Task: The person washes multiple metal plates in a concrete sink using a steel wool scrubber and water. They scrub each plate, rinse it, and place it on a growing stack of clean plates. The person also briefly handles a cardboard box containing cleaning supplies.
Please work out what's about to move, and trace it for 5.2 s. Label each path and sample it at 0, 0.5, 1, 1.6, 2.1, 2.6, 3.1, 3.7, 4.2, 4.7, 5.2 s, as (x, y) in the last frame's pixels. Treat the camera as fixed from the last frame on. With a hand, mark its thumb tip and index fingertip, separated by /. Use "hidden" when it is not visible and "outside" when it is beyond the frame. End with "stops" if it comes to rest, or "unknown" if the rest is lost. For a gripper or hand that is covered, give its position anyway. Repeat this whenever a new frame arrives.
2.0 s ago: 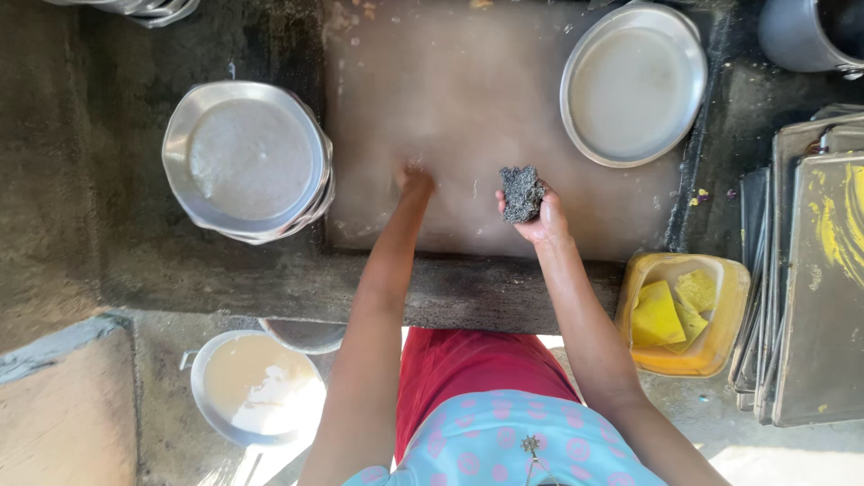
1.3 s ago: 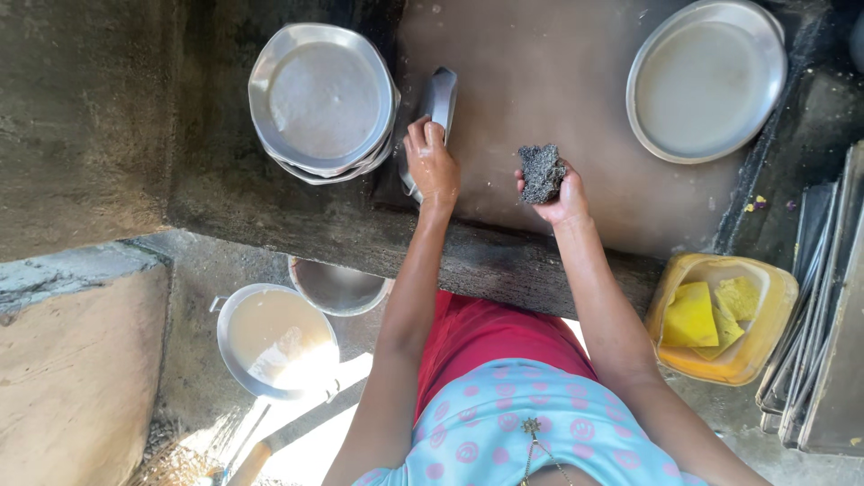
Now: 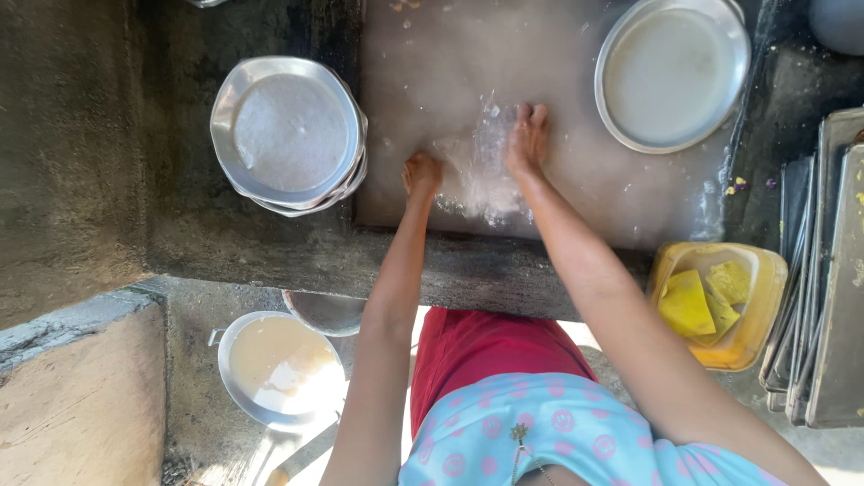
steel wool scrubber: hidden (516, 125) (513, 98) (515, 68) (446, 151) (456, 106) (500, 52) (514, 157) (544, 147) (546, 190) (527, 170)
dented metal plate: (475, 165) (486, 138) (506, 141) (502, 121) (478, 130) (487, 135) (465, 111) (349, 58) (319, 129) stops
left hand: (438, 162)/(432, 162) (458, 177)/(442, 141) (471, 172)/(462, 139) (462, 164)/(445, 122) (458, 172)/(455, 148) (463, 167)/(453, 144) (452, 155)/(436, 123) (349, 97)/(303, 82) (382, 118)/(368, 98) (442, 180)/(435, 171) (437, 168)/(428, 153)
right hand: (510, 129)/(516, 113) (511, 128)/(514, 104) (515, 111)/(512, 78) (515, 83)/(514, 47) (462, 160)/(457, 144) (475, 91)/(449, 75) (499, 64)/(501, 38) (517, 135)/(505, 133) (553, 127)/(536, 123) (564, 170)/(547, 165) (527, 151)/(526, 145)

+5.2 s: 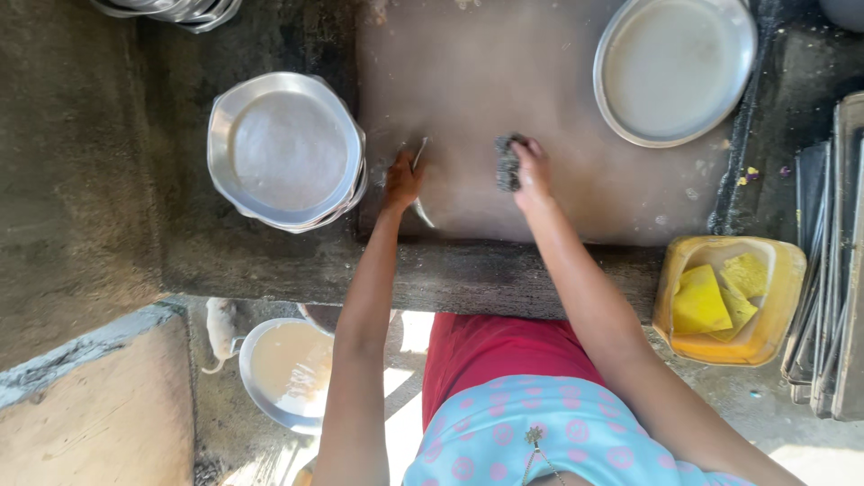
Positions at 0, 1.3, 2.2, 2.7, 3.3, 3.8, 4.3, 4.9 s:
steel wool scrubber: (509, 162) (469, 122) (507, 94) (451, 170) (478, 87) (489, 137) (471, 118) (436, 158)
dented metal plate: (435, 178) (478, 166) (474, 139) (466, 132) (470, 137) (467, 108) (487, 148) (470, 145)
left hand: (421, 168)/(411, 154) (451, 196)/(441, 139) (446, 172)/(441, 137) (449, 177)/(452, 157) (456, 174)/(440, 141) (444, 164)/(423, 123) (467, 186)/(462, 166) (458, 190)/(453, 172)
right hand: (507, 143)/(505, 137) (483, 135)/(477, 101) (506, 110)/(506, 75) (467, 164)/(460, 153) (471, 96)/(459, 79) (497, 122)/(503, 111) (470, 132)/(470, 114) (438, 146)/(429, 141)

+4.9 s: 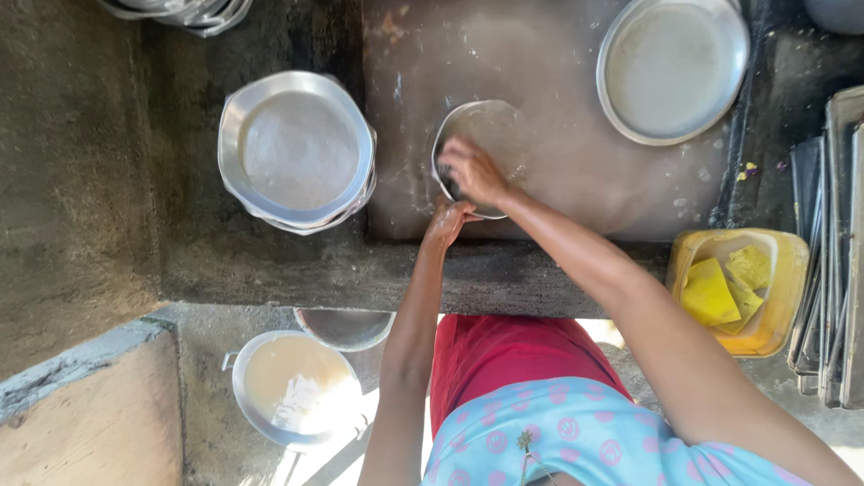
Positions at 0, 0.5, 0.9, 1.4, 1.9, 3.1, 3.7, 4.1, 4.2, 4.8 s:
steel wool scrubber: (450, 173) (439, 148) (478, 171) (466, 122) (428, 97) (288, 40) (434, 206) (494, 213) stops
dented metal plate: (483, 159) (478, 154) (452, 99) (371, 60) (326, 80) outside (170, 25) stops
stack of dented metal plates: (298, 157) (298, 157) (298, 157) (298, 157) (298, 157) (210, 3) (201, 46) stops
stack of large round metal plates: (672, 68) (672, 68) (672, 68) (672, 68) (672, 68) (672, 68) (672, 68) (672, 68) (672, 68) (700, 49)
left hand: (471, 203)/(467, 186) (450, 191)/(440, 163) (448, 168)/(430, 131) (358, 136)/(312, 123) (286, 127)/(218, 92) (162, 57)/(185, 69) (386, 169)/(356, 145) (517, 191)/(511, 183) (530, 172)/(524, 163) (578, 105)/(565, 102)
right hand: (452, 161)/(443, 156) (448, 137)/(429, 134) (478, 147)/(471, 146) (456, 110)/(454, 71) (415, 80)/(406, 42) (275, 8)/outside (435, 203)/(428, 185) (560, 188)/(586, 168) (629, 152)/(647, 157) (670, 124)/(657, 135)

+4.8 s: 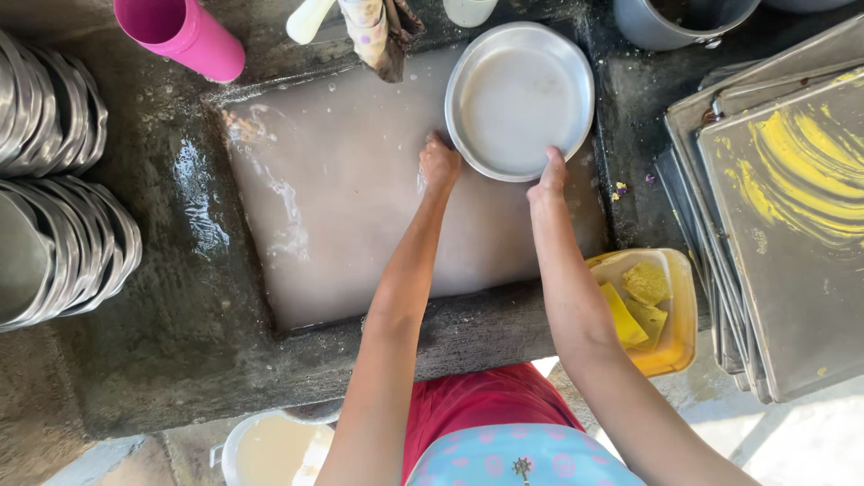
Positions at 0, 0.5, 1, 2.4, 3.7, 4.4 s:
stack of large round metal plates: (518, 101) (519, 77) (509, 78) (552, 72) (569, 83) (569, 83)
stack of small metal plates: hidden hidden hidden (492, 196) (524, 210) (368, 232)
left hand: (457, 148)/(445, 146) (459, 152)/(467, 140) (470, 127)/(431, 119) (488, 243)/(516, 222) (443, 199)/(434, 177) (336, 277)/(321, 255)
right hand: (554, 138)/(552, 142) (560, 157)/(540, 161) (556, 130)/(551, 149) (567, 112)/(559, 126) (553, 249)/(531, 239) (435, 228)/(451, 208)

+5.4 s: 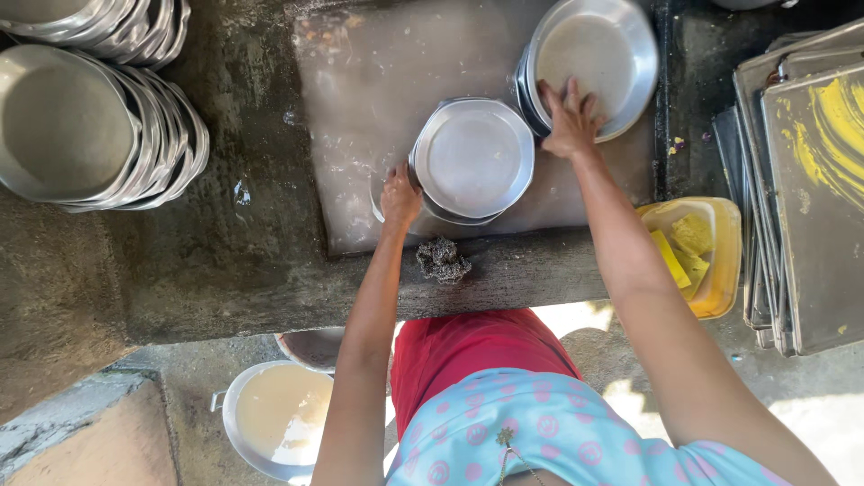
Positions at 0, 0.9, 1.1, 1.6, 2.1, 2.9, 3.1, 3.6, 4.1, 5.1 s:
steel wool scrubber: (441, 261) (441, 261) (441, 261) (441, 261) (441, 261) (528, 153) (597, 128) (554, 126) (471, 110) (410, 70)
stack of large round metal plates: (589, 70) (610, 57) (624, 36) stops
stack of small metal plates: (471, 159) (478, 166) (496, 160) (563, 140) (560, 122) (557, 127) (557, 127) (547, 137) (497, 121) (497, 121)
small metal plate: hidden hidden hidden (423, 170) (402, 166) hidden hidden hidden hidden hidden
small dented metal plate: hidden hidden hidden hidden hidden hidden hidden (535, 145) (465, 142) (424, 125)
left hand: (417, 189)/(403, 163) (417, 176)/(415, 175) (437, 169)/(435, 165) (396, 179)/(371, 155) (428, 195)/(427, 165) (382, 204)/(361, 183) (456, 171)/(443, 157) (489, 156)/(477, 144) (438, 173)/(418, 142) (396, 166)/(381, 119)
right hand: (544, 143)/(546, 82) (542, 125)/(548, 101) (534, 145)/(547, 123) (560, 149)/(594, 103) (513, 175)/(506, 137) (517, 168)/(532, 143) (583, 131)/(614, 107) (538, 136)/(564, 108) (463, 125)/(466, 100) (407, 83)/(391, 63)

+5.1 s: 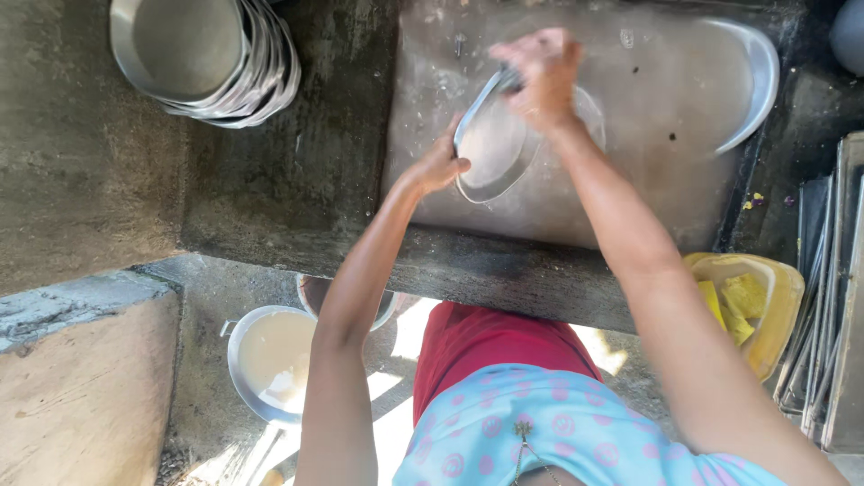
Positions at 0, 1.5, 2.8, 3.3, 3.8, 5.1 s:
steel wool scrubber: (512, 78) hidden (589, 149) (599, 158) (532, 160) (478, 163)
small dented metal plate: (495, 135) (329, 155) stops
small dented metal plate: hidden (542, 139) (521, 133) (525, 122) (500, 161) (479, 169)
left hand: (470, 161)/(469, 115) (497, 155)/(490, 134) (484, 165)/(478, 150) (477, 128)/(475, 126) (464, 171)/(459, 164) (468, 182)/(461, 185)
right hand: (508, 88)/(502, 66) (526, 142)/(524, 123) (588, 138)/(584, 112) (606, 150)/(610, 113) (544, 146)/(534, 132) (492, 135)/(502, 128)

